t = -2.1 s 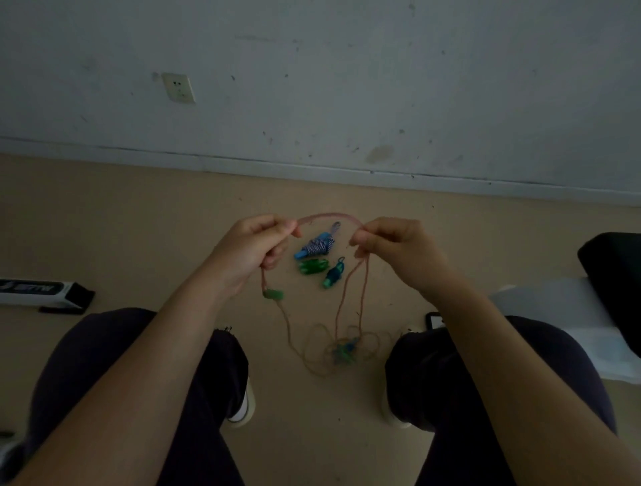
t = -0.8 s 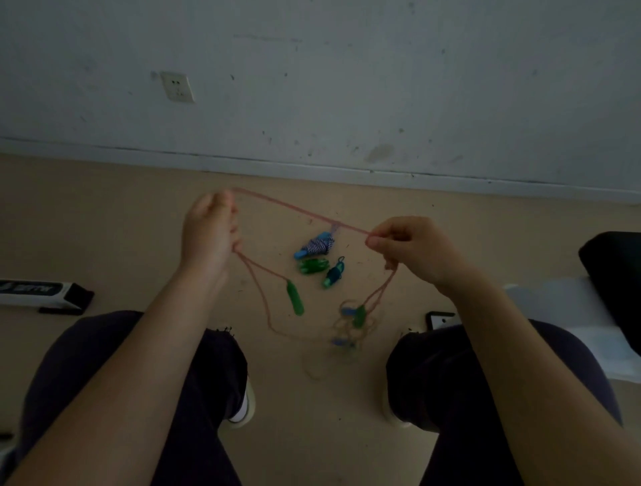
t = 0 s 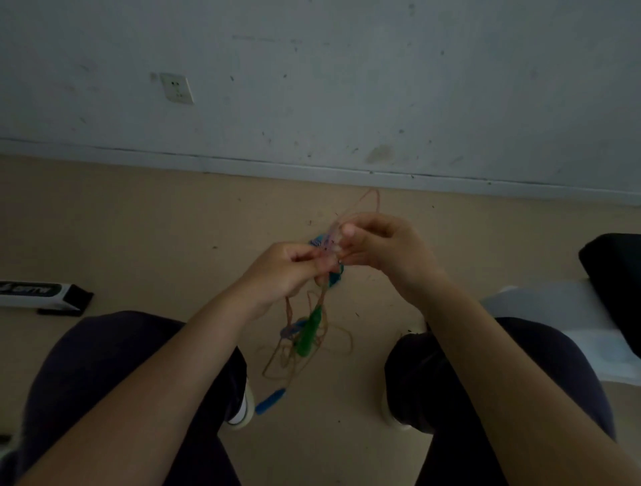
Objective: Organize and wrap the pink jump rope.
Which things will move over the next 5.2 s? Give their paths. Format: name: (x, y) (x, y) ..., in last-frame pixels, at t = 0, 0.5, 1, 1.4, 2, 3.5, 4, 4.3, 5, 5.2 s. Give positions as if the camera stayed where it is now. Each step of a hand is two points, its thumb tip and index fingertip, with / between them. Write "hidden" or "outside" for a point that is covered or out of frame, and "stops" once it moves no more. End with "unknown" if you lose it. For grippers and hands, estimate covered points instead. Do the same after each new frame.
pink jump rope with green handles: (320, 286) (313, 247) (323, 266) (290, 223) (319, 278) (316, 272) (333, 242) (307, 283) (307, 286) (305, 281)
yellow jump rope with blue handles: (295, 351) (344, 327) (321, 360) (315, 357) (313, 359) (323, 350) (321, 362) (315, 369) (307, 368) (308, 368)
left hand: (337, 258)/(334, 275) (289, 212)/(300, 224) (329, 255)/(320, 254) (253, 198)/(270, 210) (330, 246)/(340, 258) (330, 242)/(303, 275) (312, 259)/(312, 276) (327, 290)/(333, 287) (325, 268)/(338, 264) (320, 259)/(331, 264)
right hand: (342, 229)/(339, 232) (327, 267)/(339, 273) (360, 222)/(343, 230) (390, 201)/(368, 206) (343, 230)/(338, 250) (328, 262)/(337, 223) (378, 224)/(371, 233) (329, 272)/(329, 272) (329, 259)/(325, 248) (326, 263)/(327, 251)

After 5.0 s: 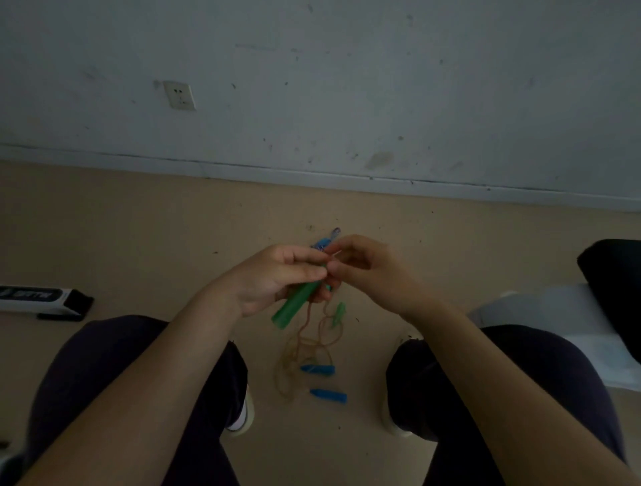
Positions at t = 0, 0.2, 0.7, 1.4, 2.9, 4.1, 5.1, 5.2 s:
pink jump rope with green handles: (309, 291) (306, 286) (315, 282) (325, 263) (322, 255) (318, 256) (314, 264) (315, 268)
yellow jump rope with blue handles: (309, 373) (309, 373) (304, 374) (302, 379) (302, 379) (303, 382) (295, 375) (295, 376)
left hand: (326, 273)/(339, 269) (322, 264)/(332, 269) (301, 229)/(309, 244) (319, 265)/(318, 280) (308, 259)/(311, 269) (307, 255)/(310, 267) (294, 244)/(300, 253) (305, 248)/(309, 256)
right hand: (330, 264)/(326, 254) (327, 268)/(328, 256) (340, 264)/(344, 276) (385, 223)/(381, 236) (372, 229)/(376, 236) (349, 252)/(354, 253) (378, 228)/(383, 229) (366, 236)/(371, 230)

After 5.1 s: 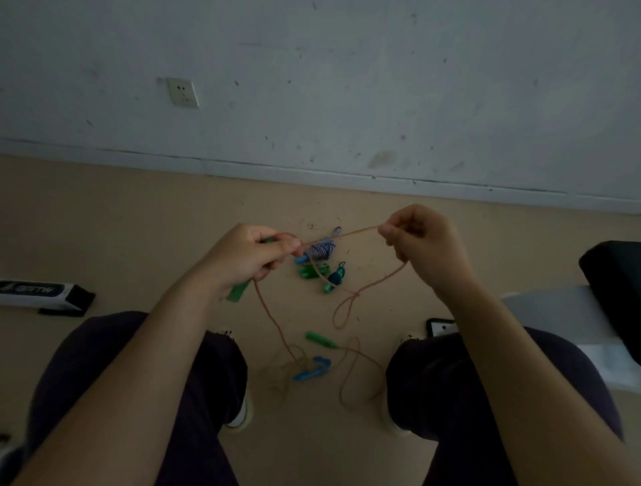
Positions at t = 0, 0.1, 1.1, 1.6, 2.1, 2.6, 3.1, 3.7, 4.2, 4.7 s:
pink jump rope with green handles: (316, 263) (317, 266) (309, 275) (311, 276) (313, 280) (323, 290) (319, 288) (327, 282) (330, 276) (326, 286)
yellow jump rope with blue handles: (295, 373) (296, 373) (293, 362) (297, 359) (295, 358) (293, 359) (294, 361) (298, 364) stops
left hand: (296, 242)/(301, 251) (306, 246)/(310, 254) (320, 246)/(324, 253) (322, 250)/(325, 255) (325, 253)/(330, 260) (326, 255)/(330, 261) (332, 256)/(335, 261) (314, 247)/(317, 252) (319, 247)/(321, 252) (330, 257)/(333, 265)
right hand: (380, 227)/(385, 228) (368, 235)/(373, 229) (357, 243)/(358, 243) (354, 248)/(352, 246) (348, 257)/(349, 254) (343, 262)/(343, 258) (342, 263)/(344, 259) (364, 241)/(369, 241) (366, 239)/(369, 241) (356, 251)/(355, 248)

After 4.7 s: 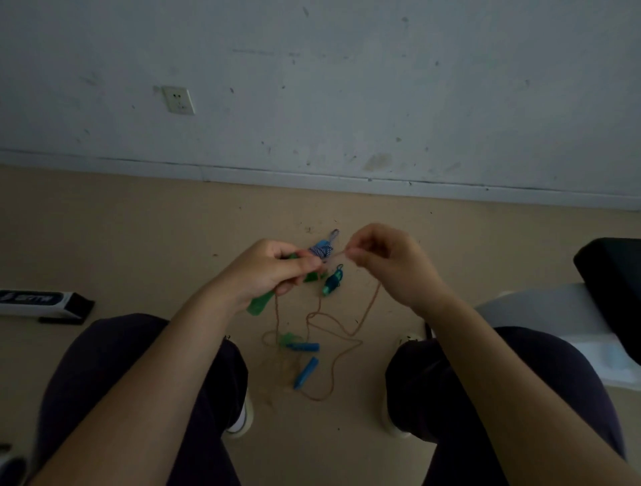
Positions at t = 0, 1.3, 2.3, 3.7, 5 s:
pink jump rope with green handles: (319, 289) (307, 277) (304, 274) (323, 282) (333, 298)
yellow jump rope with blue handles: (292, 369) (302, 382) stops
left hand: (321, 260)/(325, 268) (309, 250)/(318, 258) (320, 260)/(329, 263) (336, 299)/(332, 293) (331, 314)/(325, 318)
right hand: (348, 253)/(347, 251) (359, 244)/(363, 234) (358, 241)/(356, 240) (333, 267)/(332, 270) (331, 269)/(330, 268)

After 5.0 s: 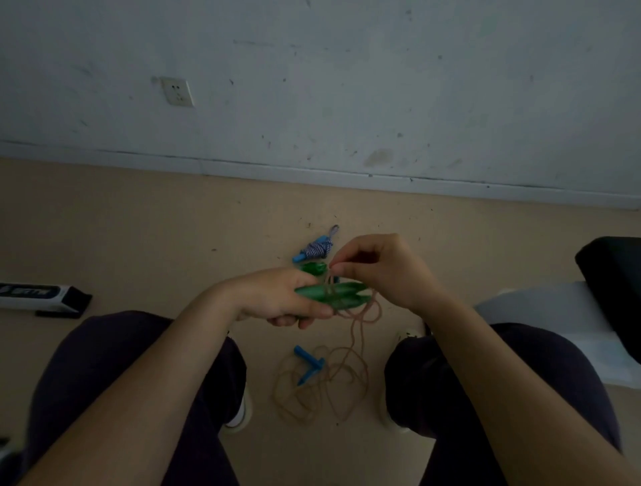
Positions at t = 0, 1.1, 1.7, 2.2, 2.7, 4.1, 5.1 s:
pink jump rope with green handles: (335, 295) (339, 268) (339, 250) (332, 230) (317, 226) (346, 286) (336, 270)
left hand: (333, 311)/(328, 315) (325, 266)/(335, 274) (332, 262)/(341, 264) (325, 241)/(333, 239) (311, 228)/(308, 234) (348, 284)/(346, 290) (334, 274)/(331, 270)
right hand: (334, 265)/(333, 264) (331, 281)/(329, 256) (340, 255)/(338, 246) (338, 232)/(337, 259) (323, 252)/(335, 284) (336, 247)/(341, 257) (329, 291)/(338, 273)

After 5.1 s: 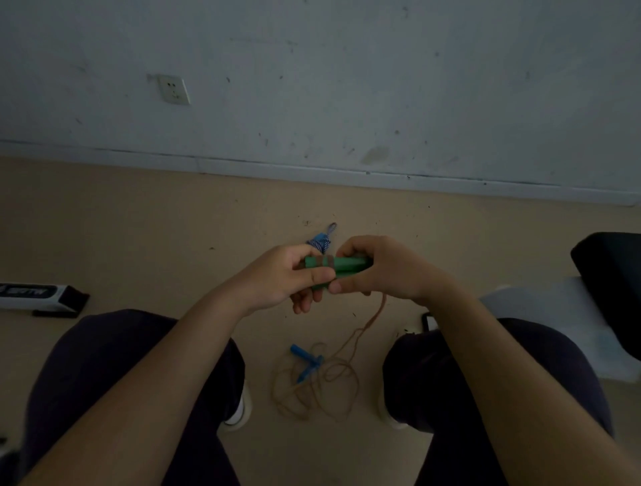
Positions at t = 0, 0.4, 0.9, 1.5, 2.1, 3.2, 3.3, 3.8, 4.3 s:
pink jump rope with green handles: (335, 267) (331, 238) (324, 236) (319, 222) (329, 264) (336, 276) (338, 279) (337, 278) (327, 245)
left hand: (332, 271)/(329, 267) (324, 242)/(321, 234) (326, 259)/(318, 238) (323, 243)/(325, 233) (330, 278)/(333, 269) (333, 277)/(336, 274) (331, 272)/(340, 272) (338, 281)/(339, 275) (330, 253)/(338, 232)
right hand: (327, 288)/(336, 270) (336, 250)/(330, 242) (331, 237)/(328, 257) (329, 230)/(348, 266) (336, 251)/(339, 256) (324, 258)/(341, 256) (326, 256)/(350, 247) (324, 255)/(335, 261) (341, 238)/(329, 249)

